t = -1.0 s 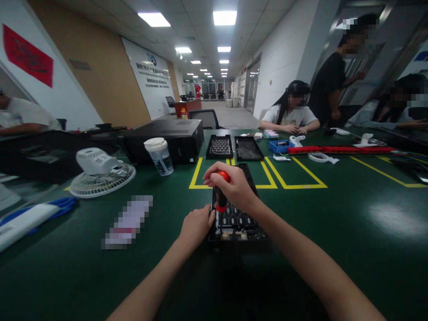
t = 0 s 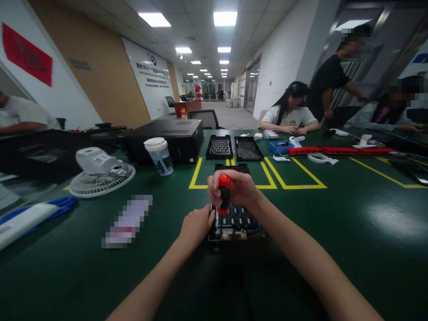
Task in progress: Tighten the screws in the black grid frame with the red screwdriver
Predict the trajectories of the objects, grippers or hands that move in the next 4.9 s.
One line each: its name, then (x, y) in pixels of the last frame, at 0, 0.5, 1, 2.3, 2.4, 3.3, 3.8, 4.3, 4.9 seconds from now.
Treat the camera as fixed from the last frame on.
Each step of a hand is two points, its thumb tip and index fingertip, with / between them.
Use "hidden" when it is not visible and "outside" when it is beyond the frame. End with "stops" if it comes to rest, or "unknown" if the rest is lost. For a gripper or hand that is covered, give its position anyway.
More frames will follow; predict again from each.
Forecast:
right hand: (227, 173)/(217, 188) (228, 178)/(215, 189) (228, 178)/(214, 185) (217, 186)/(217, 182) (216, 185)/(217, 181) (210, 184)/(222, 179) (212, 176)/(225, 177) (209, 175)/(224, 180) (208, 177)/(224, 185)

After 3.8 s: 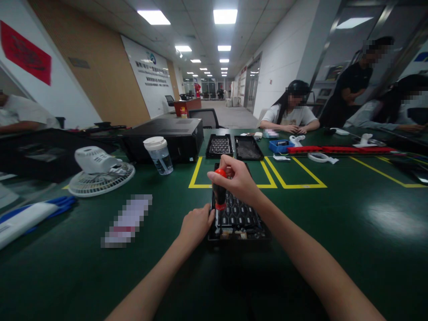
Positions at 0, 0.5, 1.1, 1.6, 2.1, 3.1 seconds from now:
right hand: (211, 175)/(225, 176) (209, 174)/(224, 179) (207, 176)/(224, 184) (209, 175)/(224, 184) (209, 178)/(221, 181) (219, 180)/(209, 185)

